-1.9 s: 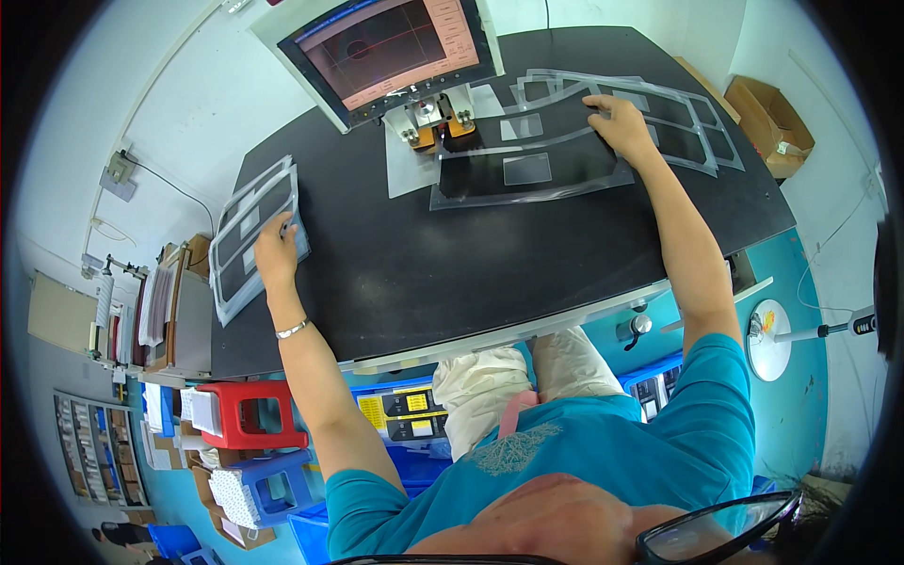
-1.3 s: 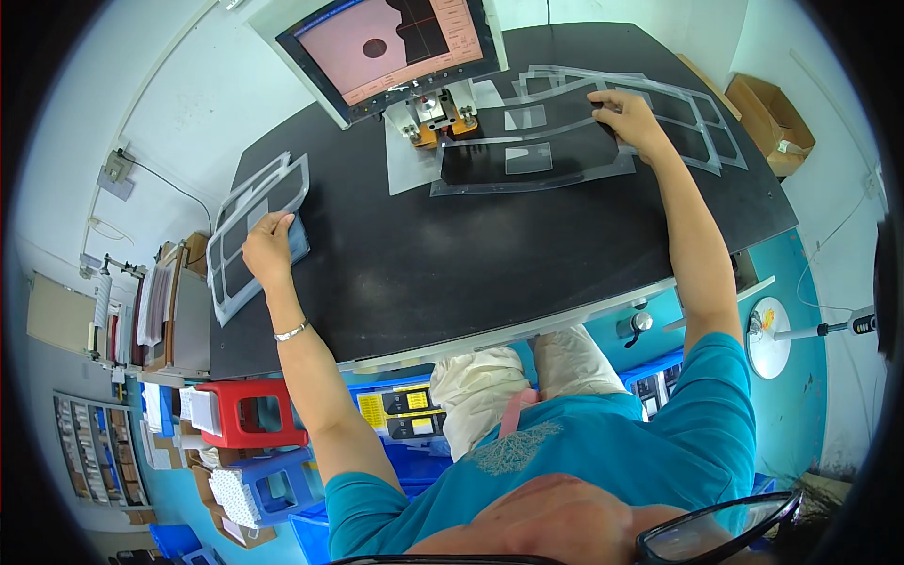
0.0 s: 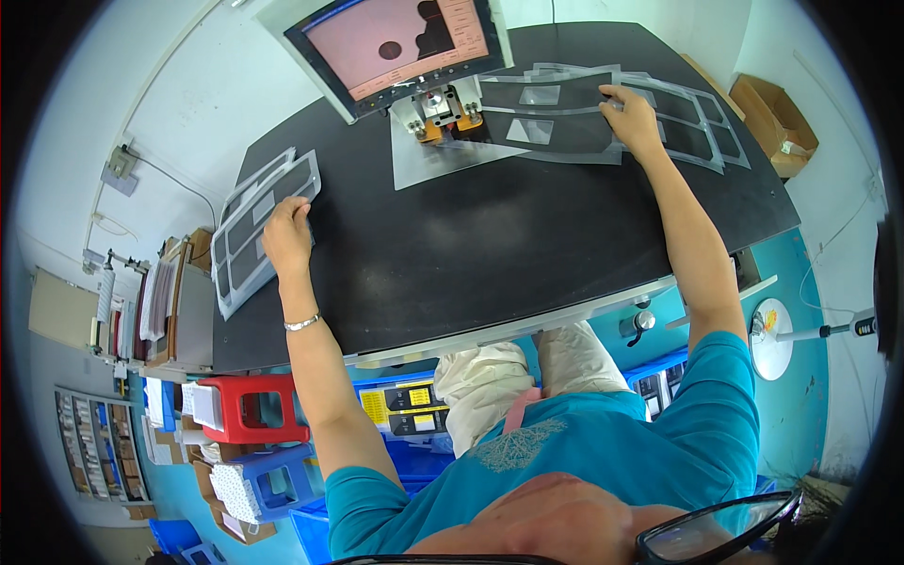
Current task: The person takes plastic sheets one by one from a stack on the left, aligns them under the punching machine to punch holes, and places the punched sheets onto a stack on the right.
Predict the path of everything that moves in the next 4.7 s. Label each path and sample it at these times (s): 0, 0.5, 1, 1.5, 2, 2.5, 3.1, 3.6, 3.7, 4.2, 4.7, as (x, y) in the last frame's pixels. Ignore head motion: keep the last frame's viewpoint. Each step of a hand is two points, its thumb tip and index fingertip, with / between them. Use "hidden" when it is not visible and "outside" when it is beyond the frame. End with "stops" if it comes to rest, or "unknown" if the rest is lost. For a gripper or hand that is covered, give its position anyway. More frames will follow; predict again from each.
clear plastic sheet with black panels: (537, 113) (577, 110) (560, 110) (559, 109) (555, 110) (576, 109) (607, 111) stops
clear plastic sheet with black panels: (264, 225) (265, 225) (266, 224) (267, 225) (267, 226) (267, 224) (395, 191) (397, 189) (396, 189) (388, 180) (384, 178)
left hand: (307, 204)/(304, 201) (319, 215)/(312, 206) (344, 217)/(321, 188) (343, 211)/(321, 185) (327, 207)/(316, 184) (317, 182)/(319, 169) (473, 204)/(475, 177) (470, 210)/(473, 180) (468, 213)/(472, 186) (467, 183)/(466, 158) (456, 185)/(457, 160)
right hand: (603, 103)/(602, 86) (655, 103)/(657, 87) (644, 106)/(645, 90) (638, 108)/(638, 93) (632, 106)/(632, 92) (563, 135)/(557, 116) (598, 131)/(595, 117) stops

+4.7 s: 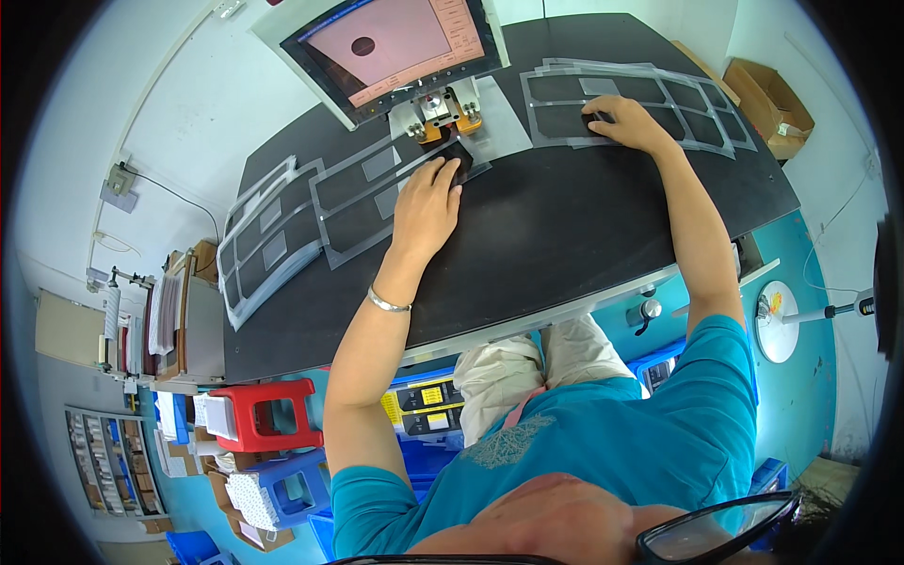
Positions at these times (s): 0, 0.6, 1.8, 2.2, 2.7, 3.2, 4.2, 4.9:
clear plastic sheet with black panels: (384, 184) (374, 171) (454, 175) (541, 144) (538, 144) (537, 133) (533, 108) (529, 104)
clear plastic sheet with black panels: (271, 233) (271, 233) (271, 233) (271, 233) (271, 233) (273, 232) (343, 202) (346, 206)
left hand: (455, 186)/(455, 161) (433, 169)/(441, 147) (511, 195)/(526, 168) (503, 195)/(483, 167) (499, 193)/(479, 166) (332, 242)/(330, 194) (416, 190)/(418, 170) (421, 191)/(422, 172)
right hand: (594, 124)/(587, 110) (594, 124)/(588, 110) (545, 129)/(540, 131) (609, 112)/(600, 101) (604, 114)/(595, 101) (601, 107)/(596, 92) (597, 98)/(597, 77) (590, 101)/(595, 76)

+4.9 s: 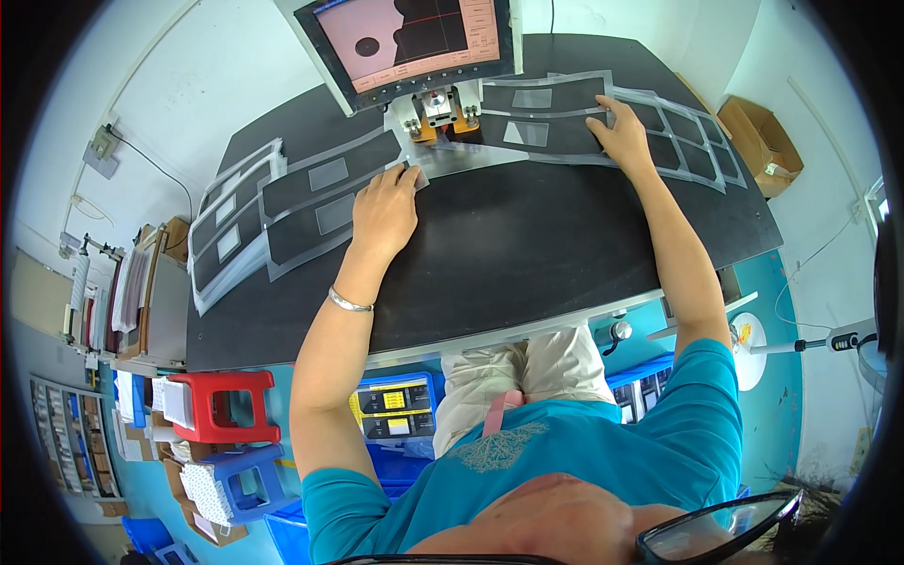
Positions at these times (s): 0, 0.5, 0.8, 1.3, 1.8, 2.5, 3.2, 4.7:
clear plastic sheet with black panels: (530, 116) (609, 119) (605, 118) (640, 128) (649, 125) stops
clear plastic sheet with black panels: (332, 195) (388, 190) (385, 190) (384, 188) (387, 189) (379, 172) (367, 155) (537, 160)
left hand: (410, 189)/(413, 170) (468, 207)/(476, 184) (470, 207)/(475, 182) (453, 224)/(463, 195) (455, 227)/(465, 197) (450, 188)/(455, 165) (406, 172)/(419, 156) (284, 186)/(257, 182)
right hand: (591, 120)/(600, 97) (641, 115)/(648, 97) (570, 134)/(575, 113) (618, 140)/(617, 122) unknown

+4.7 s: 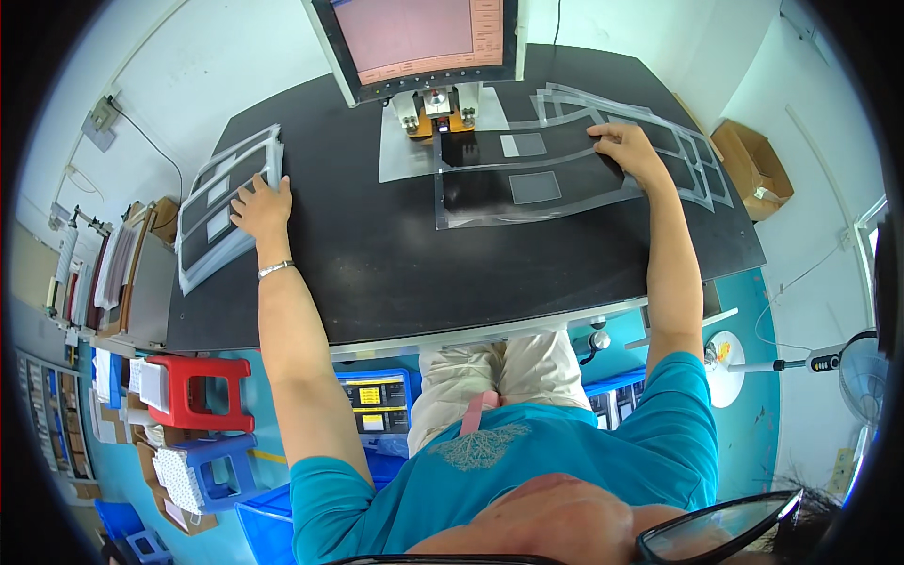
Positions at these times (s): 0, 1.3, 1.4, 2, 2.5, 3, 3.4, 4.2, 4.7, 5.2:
clear plastic sheet with black panels: (530, 165) (523, 166) (525, 164) (525, 147) (530, 128) (528, 122) (528, 125) (586, 131) (612, 136) (612, 137)
clear plastic sheet with black panels: (220, 206) (307, 166) (314, 166) (321, 166) (324, 166) (326, 166) (331, 169) (383, 182) (384, 180) (375, 164)
left hand: (279, 171)/(252, 165) (362, 174)/(374, 157) (372, 172)/(385, 156) (382, 177)/(392, 161) (385, 179)/(395, 164) (386, 178)/(398, 164) (393, 180)/(405, 164) (446, 203)/(462, 183) (438, 223)/(449, 192) (443, 185)/(448, 161)
right hand: (599, 144)/(590, 131) (588, 148)/(582, 133) (589, 147)/(584, 131) (591, 138)/(592, 122) (592, 134)/(593, 115) (591, 128)/(595, 111) (588, 130)/(597, 111) (567, 140)/(573, 119) (601, 154)/(604, 136) (599, 153)/(603, 135)

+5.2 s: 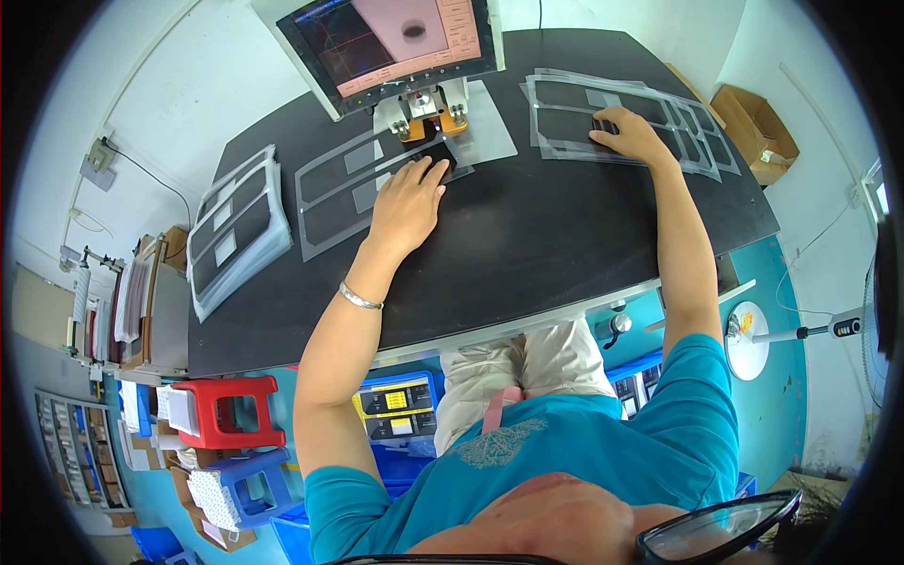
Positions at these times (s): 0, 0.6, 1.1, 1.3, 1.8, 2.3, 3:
clear plastic sheet with black panels: (364, 177) (365, 172) (353, 159) (354, 160) (353, 161) (367, 168) (523, 154)
left hand: (440, 186)/(442, 161) (394, 202)/(411, 177) (386, 179)/(406, 151) (386, 179)/(405, 151) (389, 180)/(404, 153) (403, 189)/(423, 160) (278, 195)/(254, 196)
right hand: (595, 133)/(597, 114) (595, 133)/(597, 114) (594, 131)/(597, 113) (587, 122)/(588, 105) (562, 129)/(562, 115) (544, 134)/(537, 130) (594, 126)/(584, 115)

